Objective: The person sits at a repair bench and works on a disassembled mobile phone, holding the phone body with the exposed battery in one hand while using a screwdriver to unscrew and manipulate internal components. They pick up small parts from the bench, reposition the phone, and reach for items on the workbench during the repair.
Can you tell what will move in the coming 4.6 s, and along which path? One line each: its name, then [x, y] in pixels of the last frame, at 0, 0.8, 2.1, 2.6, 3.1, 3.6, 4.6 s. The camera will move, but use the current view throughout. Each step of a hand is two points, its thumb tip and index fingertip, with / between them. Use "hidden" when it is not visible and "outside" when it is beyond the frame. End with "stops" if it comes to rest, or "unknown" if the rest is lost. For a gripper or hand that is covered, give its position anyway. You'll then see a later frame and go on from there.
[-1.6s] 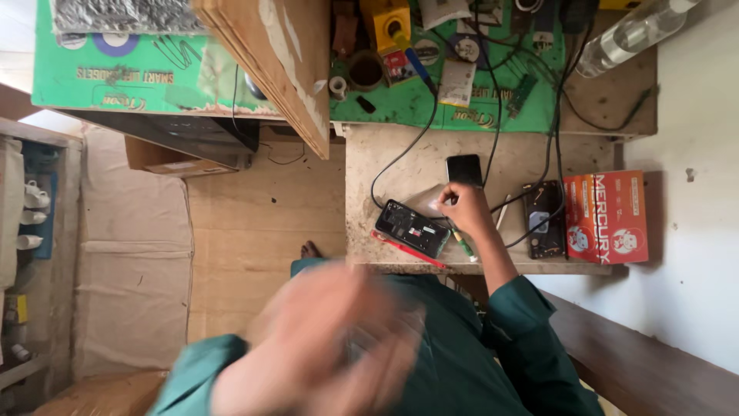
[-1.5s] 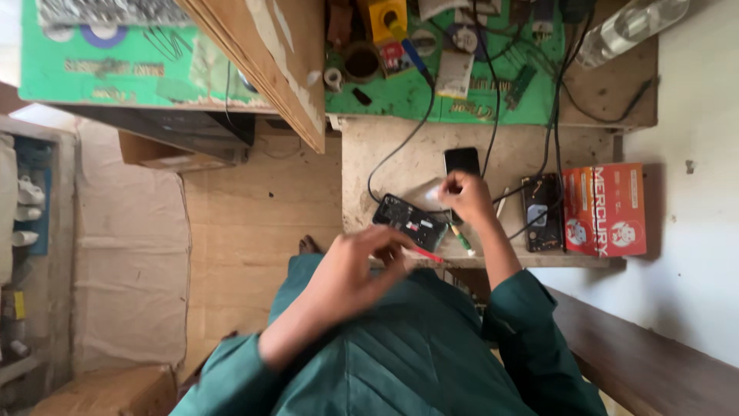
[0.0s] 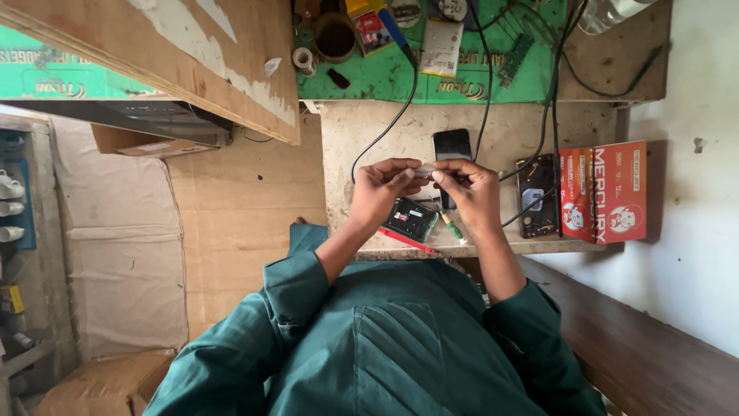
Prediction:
smartphone with exposed battery: [454, 159] [454, 159] [454, 159] [454, 159] [455, 164] [455, 173] [414, 275]
small clear plastic bag: [423, 172] [423, 183] hidden hidden [412, 187] stops
left hand: [411, 170]/[419, 163] [395, 184]/[400, 171] [362, 217]/[354, 198] [367, 210]/[362, 204] [375, 222]/[378, 215] [411, 226]/[412, 214] [351, 230]/[454, 237]
right hand: [435, 174]/[436, 167] [440, 177]/[442, 168] [427, 317]/[426, 325] [424, 313]/[433, 286] [434, 185]/[478, 158] [452, 181]/[468, 185] [473, 262]/[462, 227]

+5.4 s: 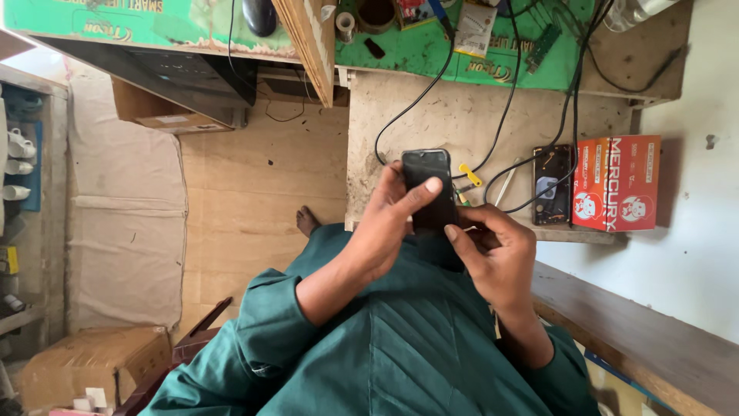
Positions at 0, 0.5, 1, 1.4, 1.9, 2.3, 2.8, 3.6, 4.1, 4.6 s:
smartphone with exposed battery: [430, 191] [419, 247] [413, 258] [414, 264] [413, 267] [410, 269] [409, 267] [407, 259] [364, 251] [208, 236]
left hand: [431, 183]/[424, 164] [437, 202]/[411, 192] [430, 215]/[402, 204] [435, 222]/[406, 209] [434, 228]/[405, 214] [431, 228]/[405, 214] [431, 227]/[404, 212] [423, 217]/[396, 205] [353, 207]/[332, 204] [130, 214]/[125, 205]
right hand: [450, 229]/[455, 214] [451, 241]/[443, 233] [441, 252]/[437, 247] [444, 257]/[442, 253] [442, 261]/[441, 256] [442, 263]/[443, 260] [443, 261]/[442, 258] [444, 246]/[435, 243] [398, 266]/[370, 228] [241, 252]/[231, 212]

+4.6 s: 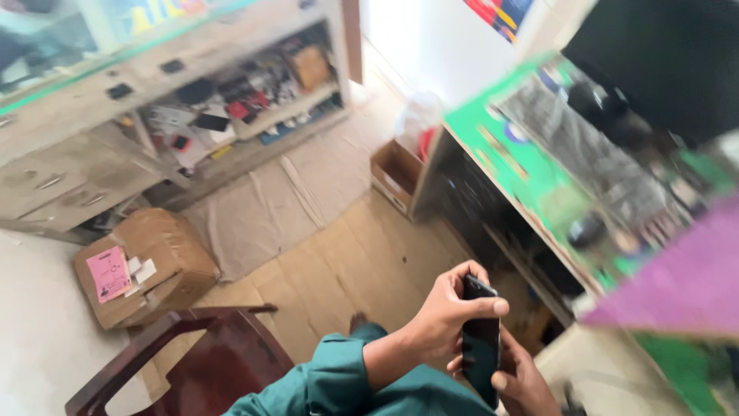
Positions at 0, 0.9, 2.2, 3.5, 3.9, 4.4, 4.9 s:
smartphone with exposed battery: [480, 340] [223, 197] outside [317, 182] [403, 280] [492, 381] outside
left hand: [501, 305]/[484, 287] [201, 176]/[199, 176] outside [320, 140]/[337, 153] [420, 258]/[440, 277] [522, 370]/[531, 399] outside
right hand: [496, 377]/[470, 323] [250, 212]/[245, 206] [156, 28]/outside [314, 216]/[350, 207] [387, 307]/[424, 313] outside outside

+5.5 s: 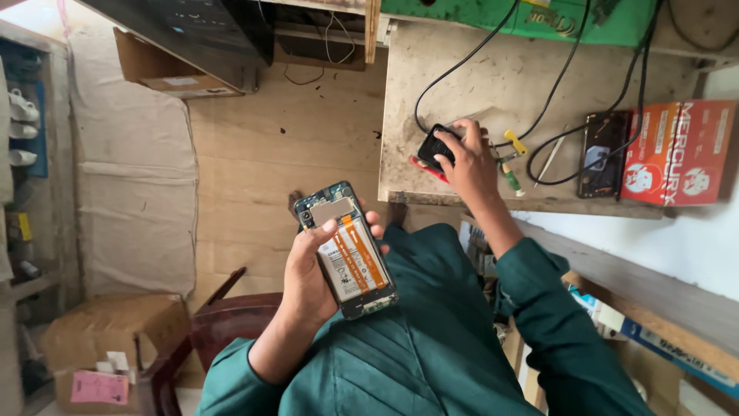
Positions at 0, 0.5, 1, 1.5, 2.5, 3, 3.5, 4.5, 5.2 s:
smartphone with exposed battery: [346, 251] [340, 223] [367, 214] [396, 217] [414, 253] [416, 254] [420, 255] [415, 276] [412, 317]
black motherboard cover plate: [439, 147] [440, 147] [478, 148] [519, 150] [425, 213] [426, 213] [430, 216] [427, 241] [425, 300]
left hand: [328, 222]/[358, 204] [329, 192]/[362, 179] [360, 185]/[389, 170] [394, 187]/[422, 170] [375, 190]/[445, 205] [382, 193]/[444, 206] [401, 217]/[442, 228] [407, 249]/[425, 239] [394, 319]/[435, 289]
right hand: [437, 160]/[437, 135] [441, 154]/[443, 138] [470, 132]/[473, 129] [542, 150]/[531, 140] [423, 238]/[423, 198] [419, 243]/[422, 206] [421, 246]/[422, 213] [416, 264]/[421, 239] [432, 312]/[454, 261]

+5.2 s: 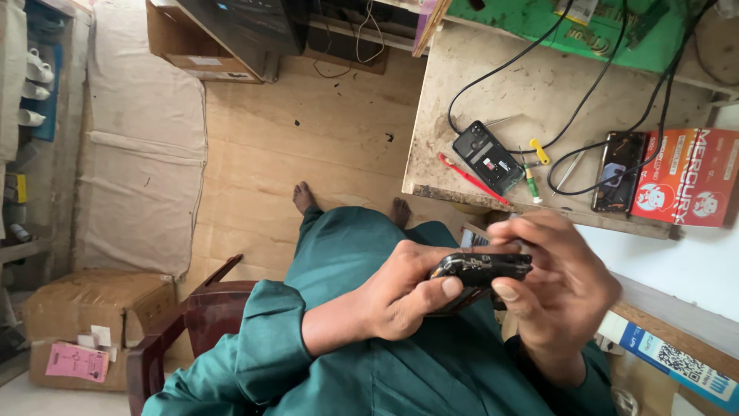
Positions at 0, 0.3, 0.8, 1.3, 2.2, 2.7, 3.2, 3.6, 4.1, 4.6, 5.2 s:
smartphone with exposed battery: [468, 283] [458, 282] [442, 279] [435, 257] [433, 235] [427, 246] [422, 240] [413, 234] [428, 256] [442, 267] [418, 253]
black motherboard cover plate: [483, 268] [468, 268] [460, 264] [448, 224] [441, 193] [440, 193] [428, 197] [413, 190] [418, 214] [434, 227] [416, 211]
left hand: [453, 282]/[485, 263] [440, 273]/[462, 259] [432, 251]/[446, 242] [438, 231]/[440, 217] [433, 202]/[443, 188] [428, 199]/[447, 193] [430, 199]/[441, 177] [416, 188]/[440, 186] [422, 210]/[445, 202] [420, 218]/[459, 210] [389, 201]/[443, 198]
right hand: [494, 277]/[514, 233] [474, 266]/[482, 254] [483, 267]/[477, 245] [467, 220]/[465, 215] [469, 206]/[463, 192] [489, 189]/[468, 185] [465, 191]/[461, 193] [514, 197]/[507, 192] [512, 171]/[516, 166] [505, 172]/[511, 172] [510, 180]/[518, 172]

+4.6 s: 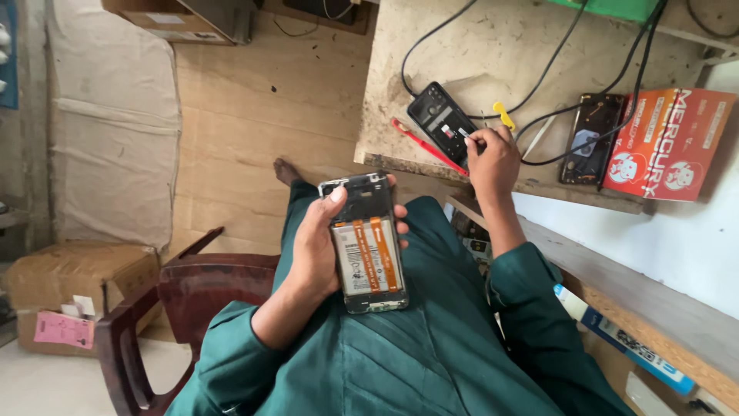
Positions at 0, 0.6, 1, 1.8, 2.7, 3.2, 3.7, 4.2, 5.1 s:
smartphone with exposed battery: [365, 243] [332, 228] [325, 229] [339, 230] [364, 223] [354, 221] [351, 225] [355, 228] [353, 234]
black motherboard cover plate: [357, 199] [330, 181] [322, 184] [337, 185] [374, 180] [366, 179] [365, 182] [370, 185] [366, 195]
left hand: [336, 188]/[390, 180] [293, 169]/[366, 167] [285, 172]/[359, 169] [300, 173]/[371, 170] [337, 215]/[376, 179] [335, 214]/[364, 172] [337, 210]/[365, 188] [344, 212]/[366, 194] [332, 217]/[352, 208]
right hand: [468, 140]/[474, 140] [474, 148]/[482, 140] [474, 147]/[480, 143] [475, 149]/[485, 145] [385, 208]/[388, 186] [377, 212]/[376, 189] [375, 218]/[372, 190] [375, 221]/[372, 194] [369, 229]/[367, 206]

